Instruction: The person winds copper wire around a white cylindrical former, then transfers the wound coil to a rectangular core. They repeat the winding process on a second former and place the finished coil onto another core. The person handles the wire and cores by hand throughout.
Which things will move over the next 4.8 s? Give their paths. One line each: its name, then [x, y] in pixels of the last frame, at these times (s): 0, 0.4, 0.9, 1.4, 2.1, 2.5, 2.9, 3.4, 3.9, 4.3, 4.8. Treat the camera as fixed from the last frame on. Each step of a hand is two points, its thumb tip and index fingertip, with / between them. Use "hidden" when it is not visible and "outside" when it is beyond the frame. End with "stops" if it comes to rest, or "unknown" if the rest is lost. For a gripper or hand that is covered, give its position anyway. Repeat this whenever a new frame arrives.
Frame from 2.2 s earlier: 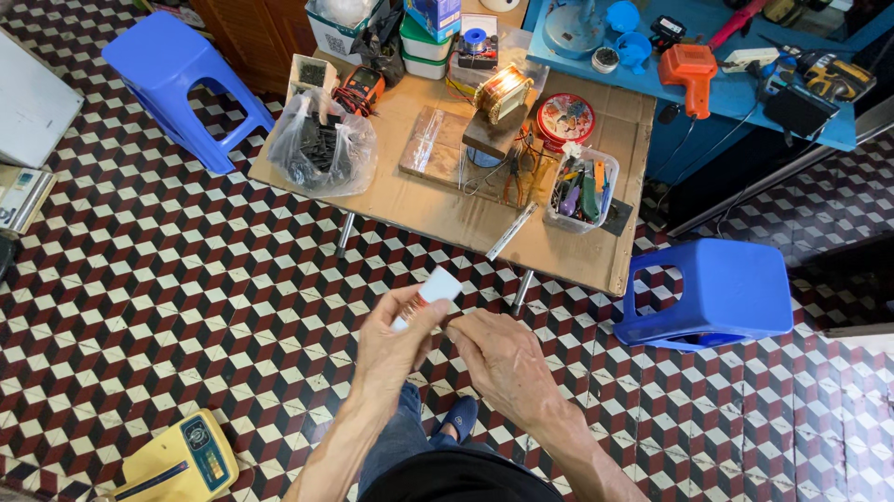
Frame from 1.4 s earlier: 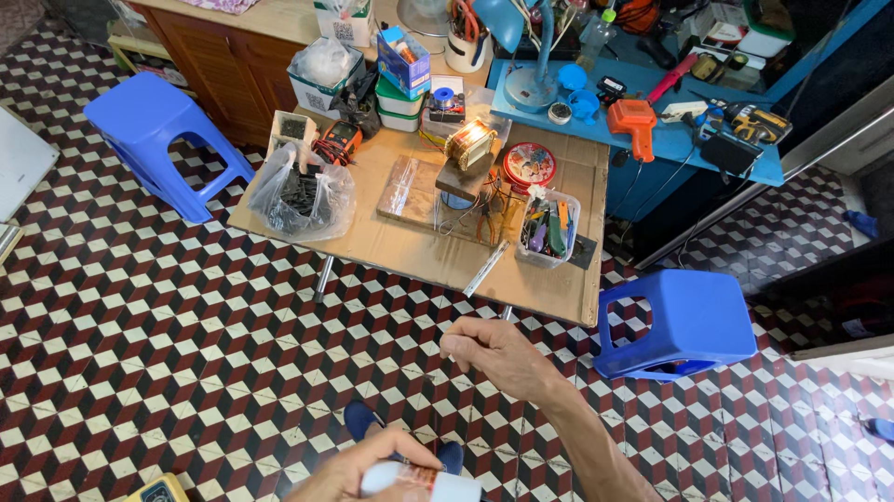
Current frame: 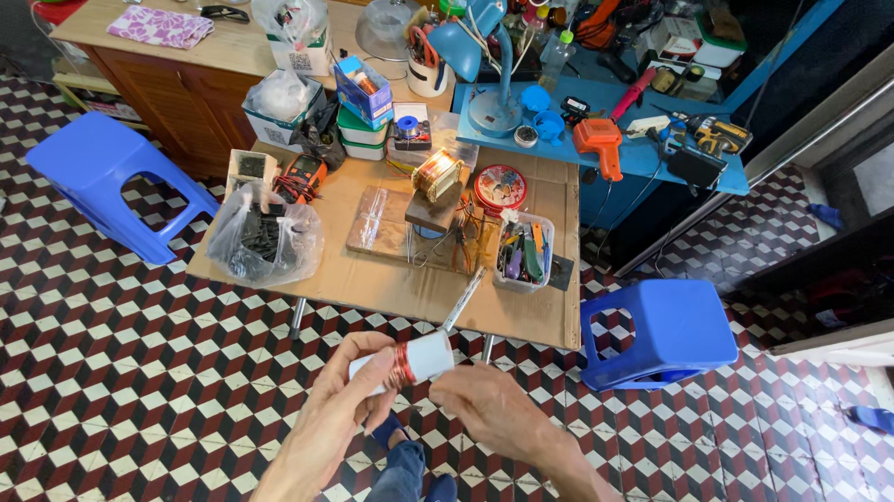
white cylinder wound with copper wire: [402, 364] [397, 276] [400, 247] [410, 223] [433, 253] [437, 232] [445, 246] [451, 236] [462, 228] [470, 222] [480, 232]
left hand: [379, 356]/[391, 355] [390, 271]/[391, 276] [395, 241]/[388, 246] [405, 211]/[399, 217] [427, 246]/[424, 246] [436, 240]/[444, 253] [431, 243]/[440, 253] [449, 231]/[442, 230] [460, 223]/[456, 217] [467, 216]/[465, 213] [440, 200]/[426, 175]
right hand: [435, 404]/[430, 398] [427, 321]/[426, 319] [421, 281]/[425, 281] [436, 238]/[438, 235] [455, 221]/[452, 214] [455, 220]/[455, 212] [458, 234]/[459, 248] [481, 234]/[461, 246] [484, 224]/[465, 248] [490, 221]/[469, 238] [495, 220]/[480, 230]

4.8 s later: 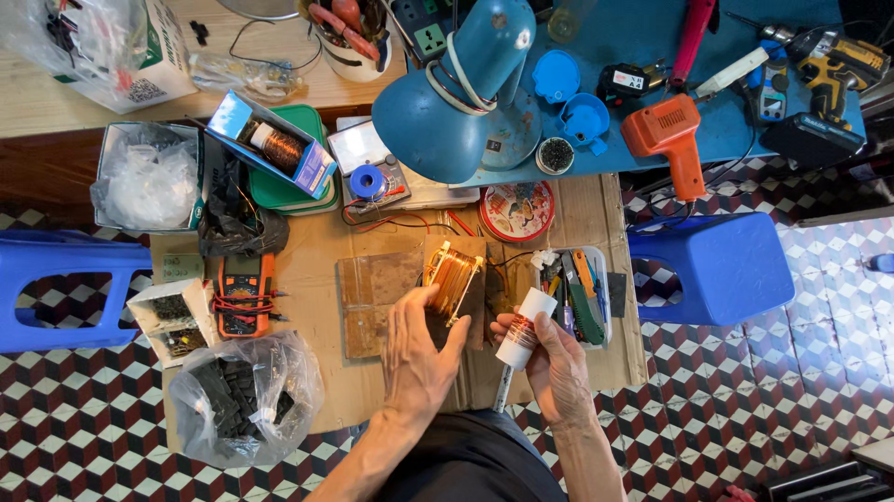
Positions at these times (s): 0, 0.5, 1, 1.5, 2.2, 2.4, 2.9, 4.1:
white cylinder wound with copper wire: [525, 329] [515, 320] [542, 295] [582, 281] [595, 327] [608, 328] [633, 348] outside
rectangular bobbin with copper coil: [453, 282] [449, 268] [441, 276] [473, 280] [430, 289] [421, 287] [406, 285] [453, 289]
left hand: [463, 322]/[429, 287] [467, 287]/[430, 250] [442, 293]/[420, 246] [470, 302]/[452, 248] [430, 304]/[401, 246] [411, 311]/[382, 249] [385, 269]/[392, 259] [467, 320]/[458, 232]
right hand: [547, 319]/[520, 311] [533, 309]/[509, 305] [565, 284]/[537, 278] [612, 269]/[576, 246] [625, 319]/[587, 298] [640, 320]/[603, 298] [666, 344]/[628, 319] outside

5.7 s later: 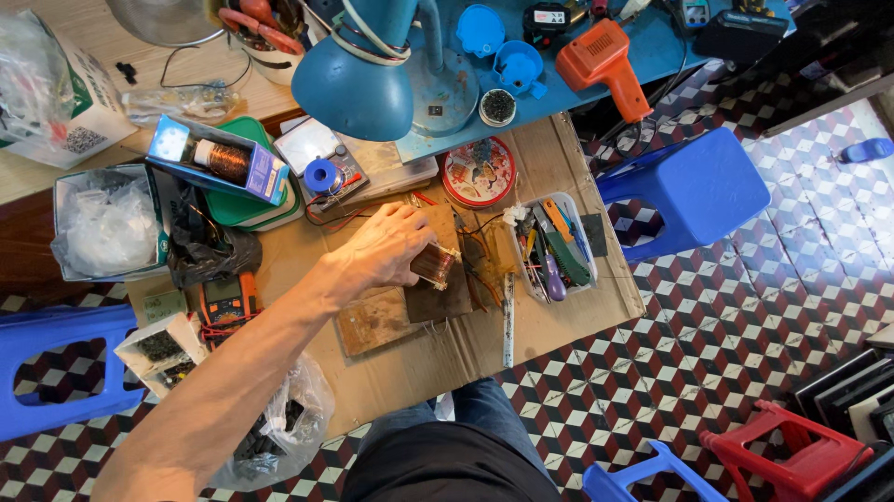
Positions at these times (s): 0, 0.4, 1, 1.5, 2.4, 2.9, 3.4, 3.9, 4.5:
white cylinder wound with copper wire: hidden hidden outside outside [473, 446] outside [553, 480] [504, 341] [353, 186]
rectangular bobbin with copper coil: [434, 261] [435, 264] [441, 257] [413, 233] stops
left hand: [419, 284]/[434, 243] [410, 286]/[427, 241] [432, 288]/[437, 260] outside [496, 488]/[460, 406] outside [542, 495]/[543, 447] [485, 334]/[504, 323] [364, 181]/[347, 171]

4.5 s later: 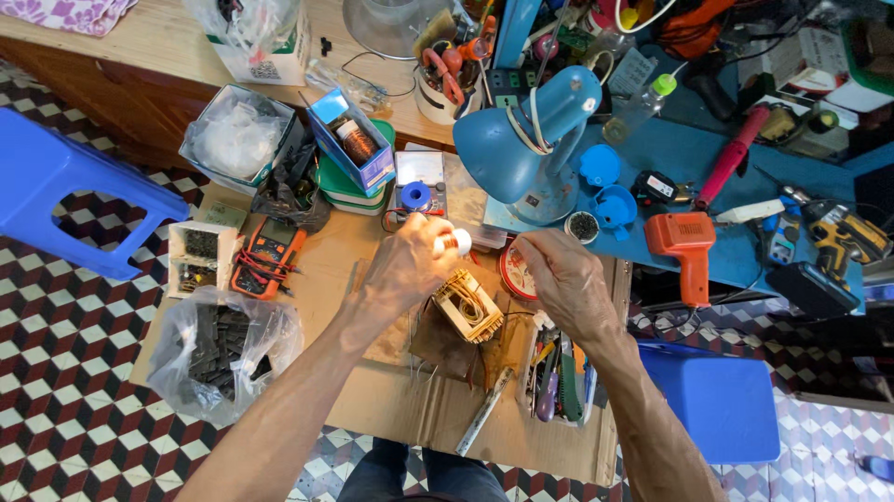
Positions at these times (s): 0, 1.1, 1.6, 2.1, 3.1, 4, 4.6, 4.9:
white cylinder wound with copper wire: [450, 244] [300, 202] [355, 358] [438, 383] [448, 365] [502, 294] [342, 321] [346, 359]
left hand: [462, 246]/[452, 230] [287, 190]/[296, 191] [343, 357]/[364, 345] [425, 369]/[441, 370] [453, 372]/[442, 351] [516, 307]/[499, 284] [338, 326]/[341, 305] [337, 369]/[342, 338]
right hand: [523, 249]/[522, 242] [347, 234]/[355, 233] [380, 294]/[381, 285] [462, 401]/[460, 389] [485, 398]/[485, 390] [521, 301]/[516, 288] [370, 305]/[356, 292] [461, 432]/[454, 428]

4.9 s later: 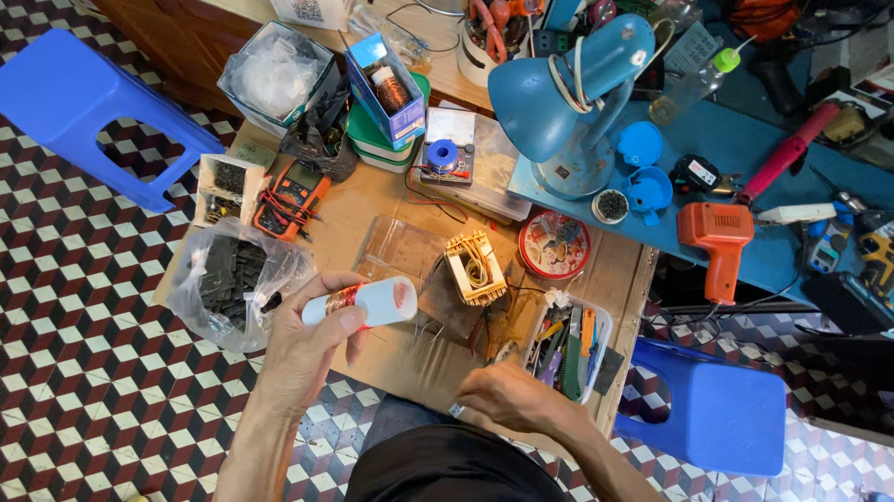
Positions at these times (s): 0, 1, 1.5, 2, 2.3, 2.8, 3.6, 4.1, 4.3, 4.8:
white cylinder wound with copper wire: [359, 304] [69, 499] outside outside outside outside [441, 432] [482, 372] [505, 345] [524, 314]
left hand: [350, 311]/[358, 284] outside outside outside outside outside [434, 432]/[434, 418] [481, 364]/[469, 352] [490, 331]/[498, 332] [529, 298]/[533, 303]
right hand: [463, 397]/[456, 393] [347, 395]/[346, 388] outside outside outside outside [471, 501]/[465, 477] [499, 420]/[496, 405] [522, 366]/[518, 350] [551, 303]/[551, 291]

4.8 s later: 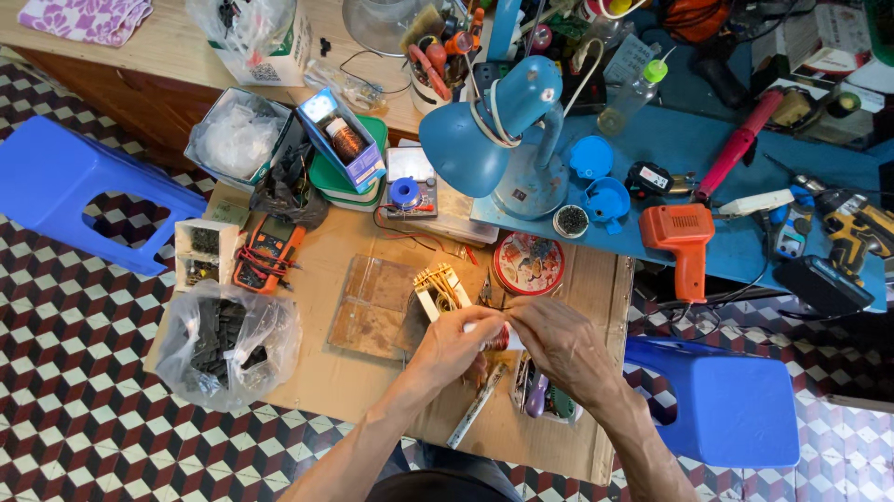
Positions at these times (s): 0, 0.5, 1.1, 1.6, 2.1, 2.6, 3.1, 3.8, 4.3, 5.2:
white cylinder wound with copper wire: [496, 336] [486, 299] [461, 243] [398, 264] [366, 236] [337, 279] [368, 433] [699, 446] [731, 405] outside
rectangular bobbin with copper coil: [441, 293] [441, 293] [441, 293] [441, 293] [441, 293] [441, 293] [441, 293] [449, 310] [451, 300] [463, 327]
left hand: [497, 320]/[505, 323] [466, 284]/[479, 280] [459, 237]/[465, 236] [404, 245]/[409, 252] [375, 222]/[371, 222] [339, 285]/[345, 276] [384, 455]/[367, 413] [471, 313]/[404, 291] [493, 299]/[425, 259] [453, 318]/[488, 251]
right hand: [515, 323]/[514, 312] [515, 314]/[516, 301] [475, 256]/[477, 252] [424, 239]/[425, 236] [386, 253]/[390, 251] [354, 315]/[357, 308] [387, 470]/[400, 427] [710, 450]/[706, 434] [748, 408]/[735, 386] outside

